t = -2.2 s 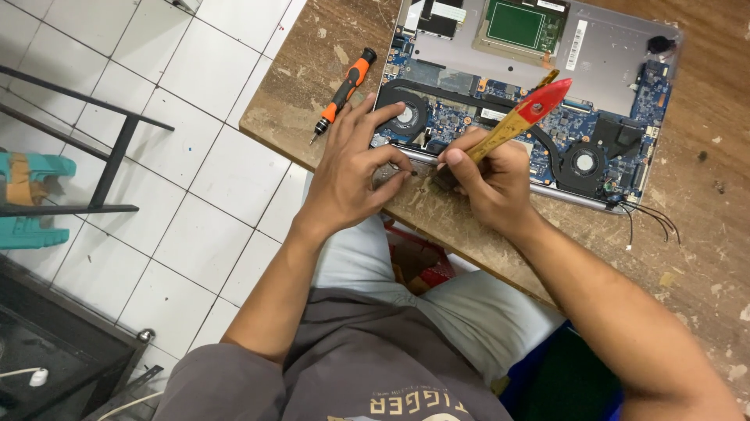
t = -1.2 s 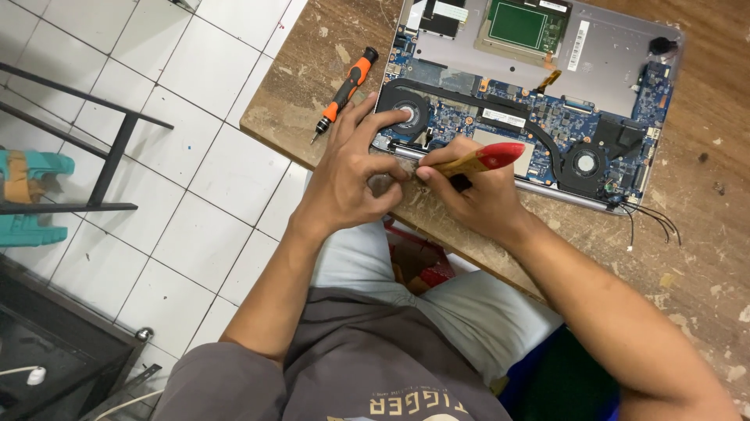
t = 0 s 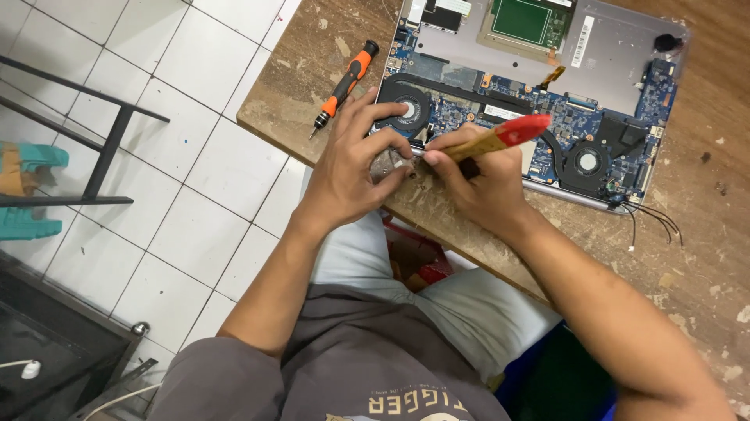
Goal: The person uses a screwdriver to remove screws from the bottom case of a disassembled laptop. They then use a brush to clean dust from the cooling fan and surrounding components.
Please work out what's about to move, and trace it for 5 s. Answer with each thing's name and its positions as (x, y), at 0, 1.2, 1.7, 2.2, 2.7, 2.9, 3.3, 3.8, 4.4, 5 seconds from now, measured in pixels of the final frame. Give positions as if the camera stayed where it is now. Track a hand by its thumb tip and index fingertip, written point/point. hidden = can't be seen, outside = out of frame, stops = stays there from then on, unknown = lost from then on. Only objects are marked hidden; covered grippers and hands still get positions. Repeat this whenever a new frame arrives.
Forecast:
wooden brush with red-tipped handle: (486, 141) (467, 148) (441, 168) (469, 180) (451, 186) (471, 173) (453, 184) (469, 173) (454, 186) (454, 184)
right hand: (423, 155)/(423, 149) (416, 168)/(416, 170) (408, 180)/(403, 172) (417, 187)/(420, 182) (416, 189)/(417, 185) (417, 184)/(418, 178) (413, 187)/(414, 183) (415, 188)/(416, 184) (412, 195)/(412, 194) (415, 189)/(415, 191)

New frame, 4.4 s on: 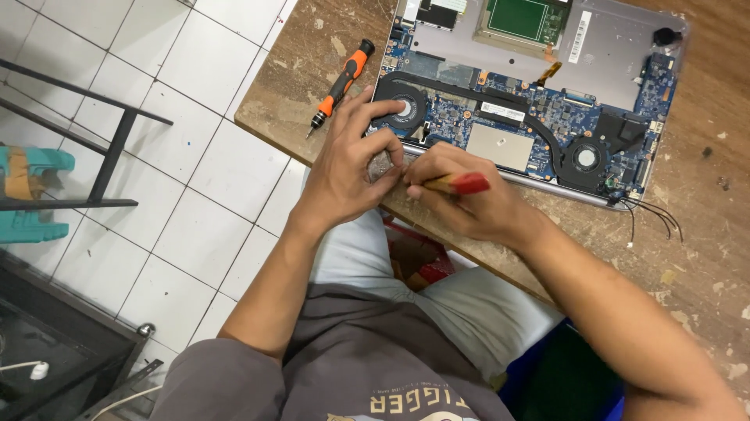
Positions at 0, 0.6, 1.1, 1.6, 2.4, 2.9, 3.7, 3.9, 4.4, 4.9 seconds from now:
wooden brush with red-tipped handle: (449, 184) (449, 182) (434, 185) (430, 191) (487, 149) (479, 145) (457, 161) (448, 158) (463, 152) (484, 136)
left hand: (398, 172)/(392, 165) (398, 172)/(393, 165) (398, 172)/(392, 165) (398, 171)/(392, 165) (403, 167)/(392, 164) (405, 165)/(392, 164) (402, 166)/(391, 166) (402, 166)/(390, 164) (405, 163)/(390, 148) (403, 165)/(397, 123)
right hand: (408, 193)/(407, 192) (410, 187)/(410, 189) (407, 193)/(406, 191) (405, 194)/(406, 192) (430, 159)/(440, 154) (428, 155)/(438, 152) (416, 156)/(428, 162) (411, 162)/(422, 170) (416, 157)/(425, 159) (433, 144)/(449, 158)

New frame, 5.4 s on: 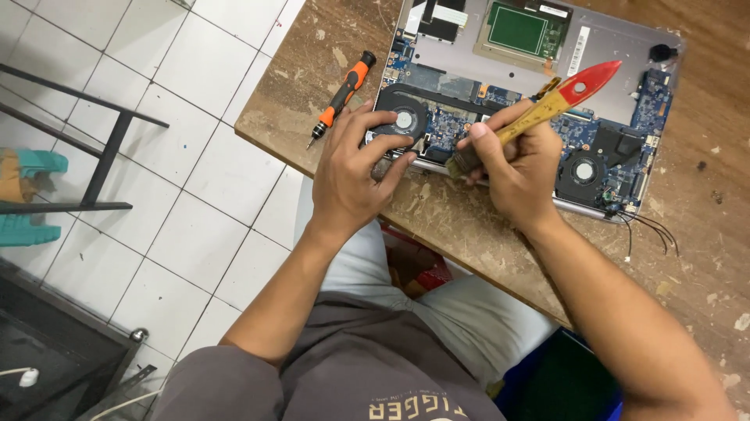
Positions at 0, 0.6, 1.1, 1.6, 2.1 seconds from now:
orange and black screwdriver: (343, 96) (343, 96) (301, 60) (370, 80) (370, 74)
left hand: (415, 153)/(412, 139) (435, 148)/(415, 143) (304, 71)/(295, 37) (379, 95)/(385, 67) (444, 161)/(418, 149)

